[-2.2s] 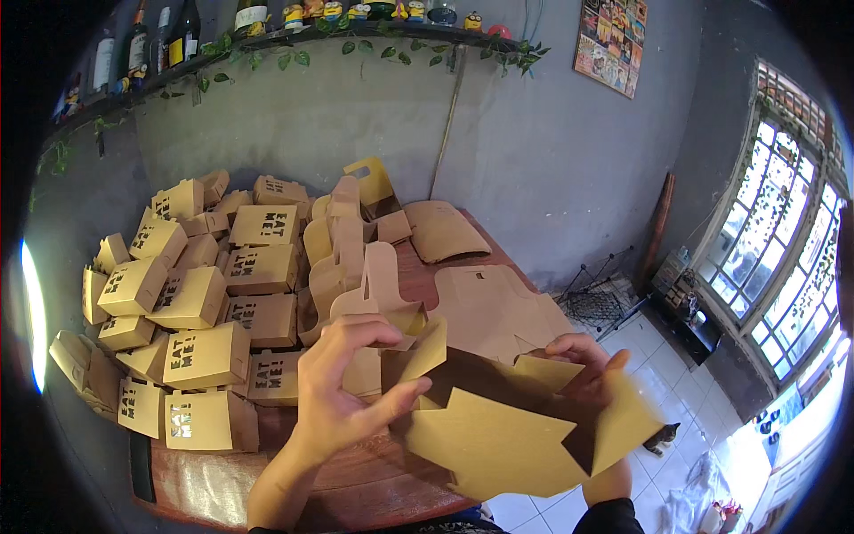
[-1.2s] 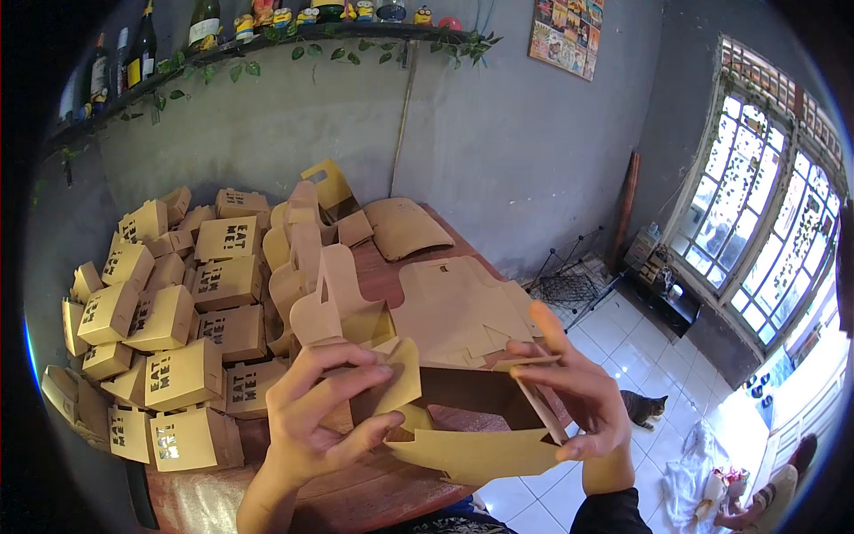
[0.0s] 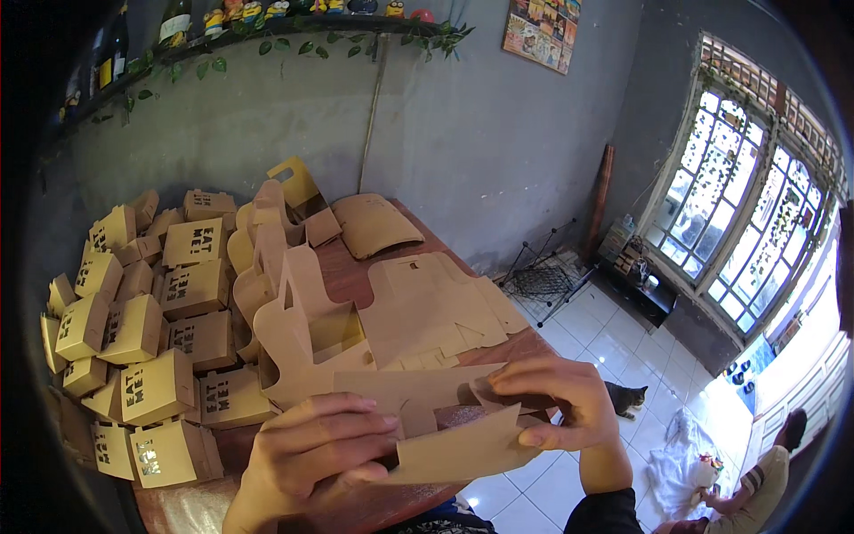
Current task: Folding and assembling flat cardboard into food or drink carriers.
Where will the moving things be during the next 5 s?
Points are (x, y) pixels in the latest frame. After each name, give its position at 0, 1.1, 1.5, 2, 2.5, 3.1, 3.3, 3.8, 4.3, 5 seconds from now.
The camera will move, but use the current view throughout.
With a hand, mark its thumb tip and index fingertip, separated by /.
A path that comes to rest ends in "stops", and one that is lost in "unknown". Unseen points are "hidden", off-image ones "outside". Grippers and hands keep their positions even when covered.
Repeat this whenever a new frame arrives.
brown cardboard carrier with handle: (447, 421) (421, 390) (430, 364) (410, 237) (354, 229) (330, 239) stops
brown cardboard carrier with handle: (434, 310) (434, 310) (434, 310) (434, 310) (434, 310) (434, 310) (434, 310) (434, 310) (428, 303) (348, 326)
left hand: (398, 478)/(388, 436) (404, 468)/(400, 413) (397, 448)/(388, 376) (383, 411)/(367, 352) (413, 411)/(407, 356) (363, 407)/(357, 353) (356, 408)/(350, 354) (314, 411)/(312, 366) (320, 399)/(319, 364) (427, 399)/(391, 323)
right hand: (515, 436)/(510, 388) (513, 453)/(486, 391) (532, 404)/(506, 355) (458, 269)/(433, 270) (388, 269)/(382, 269) (345, 257)/(357, 258) (342, 243)/(351, 249) (407, 323)/(403, 290) (461, 358)/(451, 336) (480, 363)/(482, 364)

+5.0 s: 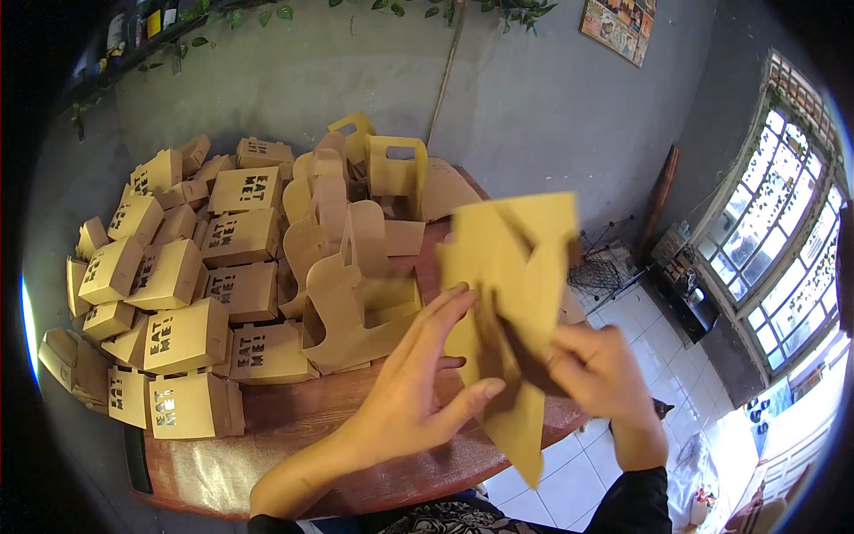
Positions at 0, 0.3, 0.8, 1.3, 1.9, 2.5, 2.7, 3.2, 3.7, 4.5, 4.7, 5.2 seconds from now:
brown cardboard carrier with handle: (514, 314) (476, 334) (522, 358) (525, 392) (507, 411) (510, 395) (552, 388) (565, 381) (564, 392) (560, 399) (541, 390) (534, 387)
left hand: (492, 385)/(466, 296) (458, 362)/(416, 272) (408, 354)/(433, 303) (419, 367)/(456, 348) (457, 410)/(397, 264) (446, 404)/(348, 244) (456, 432)/(383, 264) (478, 447)/(452, 346) (492, 457)/(488, 373) (480, 431)/(457, 377) (482, 452)/(471, 408) (474, 475)/(450, 422)
right hand: (550, 352)/(551, 354) (525, 378)/(508, 352) (587, 350)/(556, 293) (561, 371)/(524, 325) (536, 405)/(496, 376) (650, 494)/(618, 409) (651, 441)/(607, 344) (634, 383)/(585, 306) (641, 374)/(628, 275) (618, 399)/(578, 355) (618, 403)/(589, 356) (618, 409)/(578, 365)

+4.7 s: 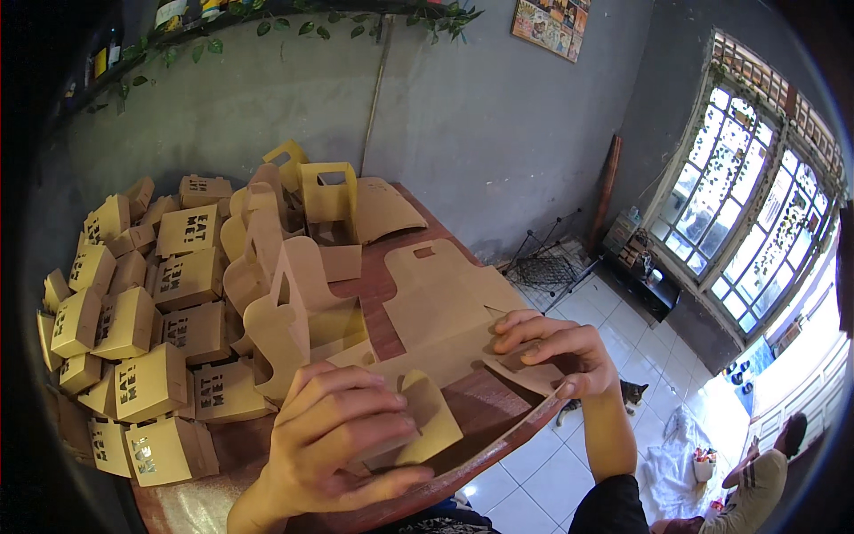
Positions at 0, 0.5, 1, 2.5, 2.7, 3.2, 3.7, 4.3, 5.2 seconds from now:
brown cardboard carrier with handle: (451, 407) (460, 359) (463, 351) (484, 369) (499, 385) (516, 423) (468, 427) (312, 395) (317, 394)
left hand: (425, 467)/(402, 427) (423, 489)/(387, 441) (424, 495)/(392, 437) (439, 490)/(436, 410) (446, 501)/(458, 418) (473, 473)/(470, 399) (422, 415)/(404, 379) (249, 482)/(248, 446) (282, 485)/(251, 462)
right hand: (561, 404)/(521, 363) (560, 411)/(512, 373) (556, 415)/(510, 377) (537, 367)/(488, 330) (544, 357)/(502, 337) (523, 346)/(508, 342) (530, 349)/(502, 332) (370, 383)/(372, 397) (472, 329)/(465, 291)

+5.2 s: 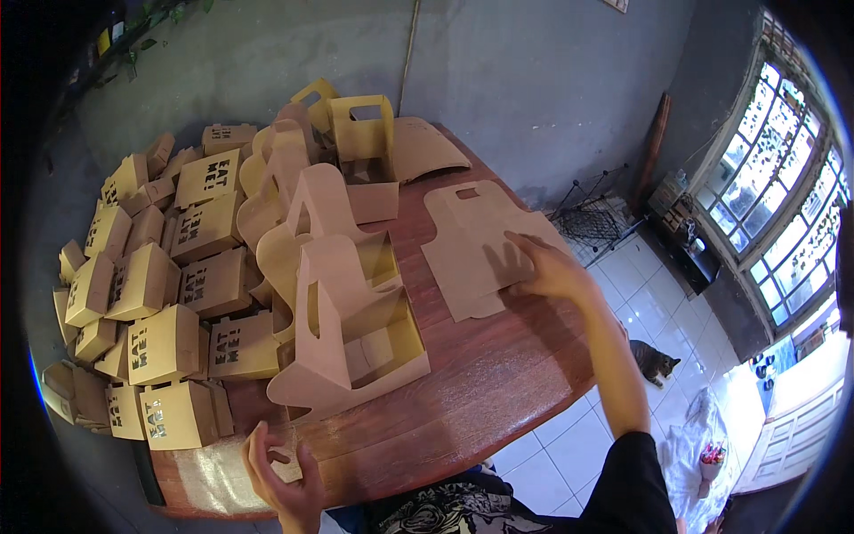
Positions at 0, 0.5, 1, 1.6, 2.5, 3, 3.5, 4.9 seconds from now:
brown cardboard carrier with handle: (491, 247) (498, 241) (561, 284) (554, 306) (564, 349) (571, 348) (591, 340) (587, 383)
left hand: (298, 447)/(266, 424) (303, 478)/(282, 464) (526, 405)/(500, 344) (553, 341)/(545, 248) (542, 369)/(577, 342) (541, 355)/(577, 339) (545, 358)/(561, 303) (545, 366)/(530, 303)
right hand: (516, 280)/(512, 237) (509, 281)/(515, 270) (585, 326)/(587, 311) (597, 356)/(586, 329) (624, 346)/(591, 283) (614, 345)/(599, 317) (639, 333)/(633, 295) (698, 411)/(666, 319)

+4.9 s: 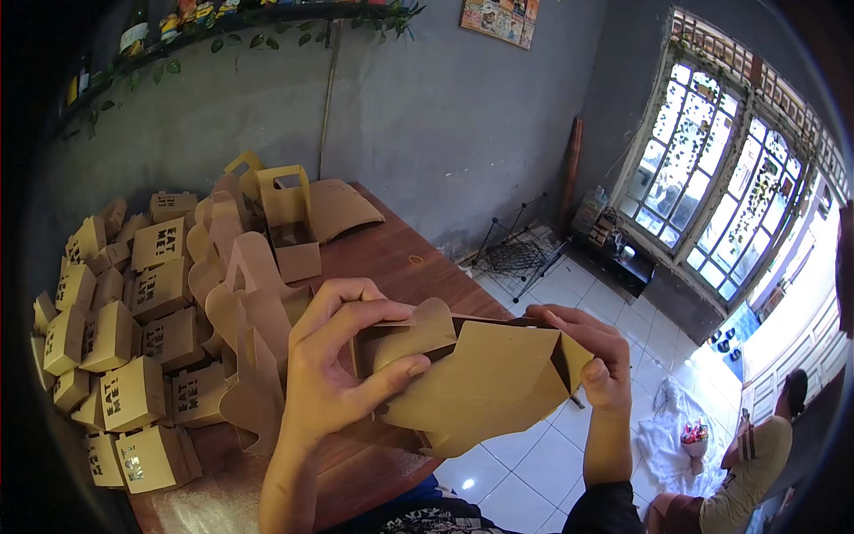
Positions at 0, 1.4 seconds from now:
left hand: (426, 363)/(400, 315) (426, 411)/(429, 349)
right hand: (586, 381)/(543, 314) (554, 379)/(499, 310)

